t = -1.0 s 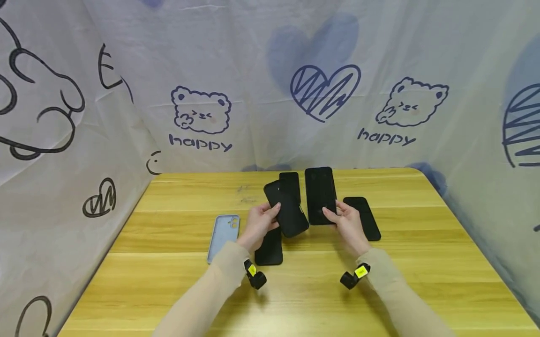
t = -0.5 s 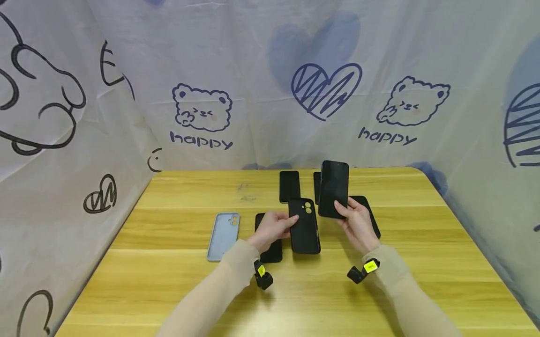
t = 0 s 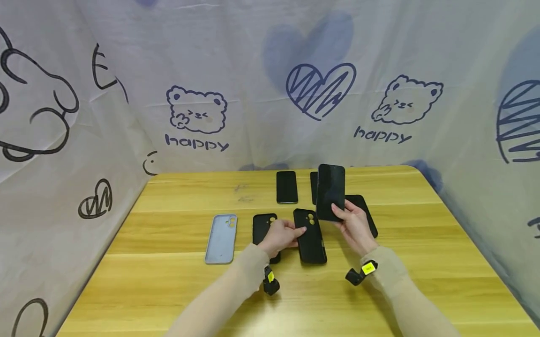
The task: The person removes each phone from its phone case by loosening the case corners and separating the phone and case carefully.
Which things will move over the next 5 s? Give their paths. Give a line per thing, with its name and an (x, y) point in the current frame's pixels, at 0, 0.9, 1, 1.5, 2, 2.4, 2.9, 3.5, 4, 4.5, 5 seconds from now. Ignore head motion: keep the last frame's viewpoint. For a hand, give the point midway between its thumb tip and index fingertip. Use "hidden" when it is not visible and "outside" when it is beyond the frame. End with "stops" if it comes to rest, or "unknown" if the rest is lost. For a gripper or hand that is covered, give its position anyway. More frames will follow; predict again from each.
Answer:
black smartphone: (331, 193) (329, 195) (329, 194) (329, 195) (325, 194) (301, 187) (270, 183) (255, 186) (251, 192) stops
left hand: (299, 226) (294, 230) (294, 230) (294, 230) (288, 223) (266, 224) (247, 227) (239, 229) stops
right hand: (327, 199) (326, 200) (326, 200) (326, 201) (325, 199) (300, 190) (270, 186) (255, 188) (254, 194) stops

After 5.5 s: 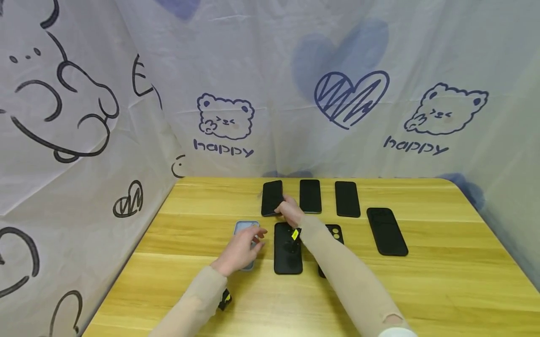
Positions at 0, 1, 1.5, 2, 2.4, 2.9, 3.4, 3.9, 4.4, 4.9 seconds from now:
left hand: (264, 234) (290, 231) (314, 234) (314, 234) (318, 234) (325, 236) (326, 236) (327, 239) (325, 238) (322, 237)
right hand: (277, 199) (325, 200) (369, 212) (385, 219) (382, 220) (381, 222) (382, 223) (380, 228) (378, 230) (383, 228)

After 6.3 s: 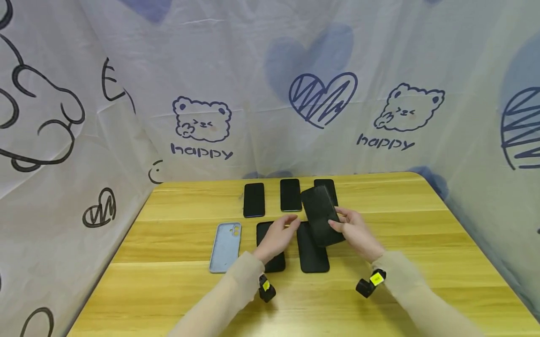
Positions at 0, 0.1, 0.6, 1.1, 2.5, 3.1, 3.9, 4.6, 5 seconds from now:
black smartphone: (322, 215) (315, 214) (296, 216) (291, 216) (292, 222) (292, 222) stops
black phone case: (322, 215) (315, 214) (296, 216) (291, 216) (292, 222) (292, 222) stops
right hand: (326, 211) (319, 210) (299, 214) (299, 215) (300, 196) (301, 195) (303, 200) stops

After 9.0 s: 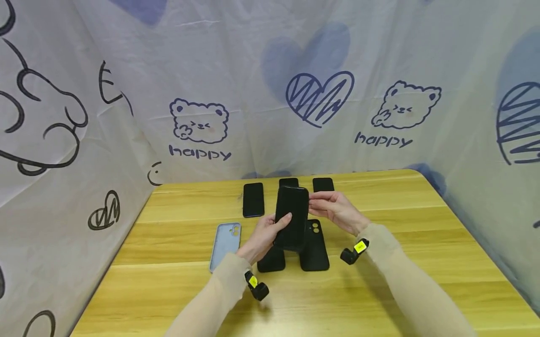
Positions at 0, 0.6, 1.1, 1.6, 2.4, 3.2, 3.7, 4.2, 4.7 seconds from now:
black smartphone: (291, 218) (282, 205) (281, 202) (283, 201) (283, 203) (286, 204) (285, 206) stops
black phone case: (291, 218) (282, 205) (281, 202) (283, 202) (283, 204) (286, 206) (285, 207) stops
left hand: (290, 212) (281, 199) (281, 195) (283, 198) (281, 198) (281, 200) (278, 202) stops
right hand: (305, 198) (302, 215) (298, 215) (297, 214) (298, 215) stops

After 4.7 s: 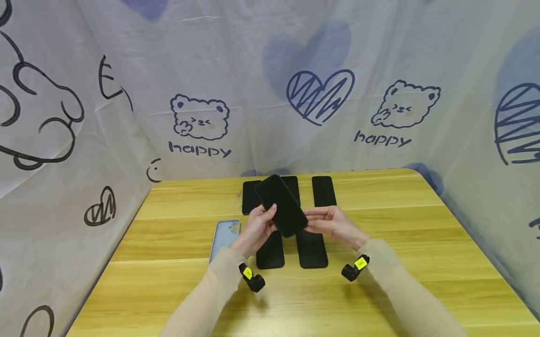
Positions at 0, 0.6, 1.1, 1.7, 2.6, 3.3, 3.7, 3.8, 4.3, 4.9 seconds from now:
black smartphone: (282, 205) (284, 207) (282, 208) (281, 208) (286, 206) (287, 203) (286, 202) (286, 202) (289, 202) (300, 201)
right hand: (300, 215) (298, 206) (293, 205) (293, 206) (298, 204) (296, 203) (294, 204) (293, 205) (293, 207) (308, 207)

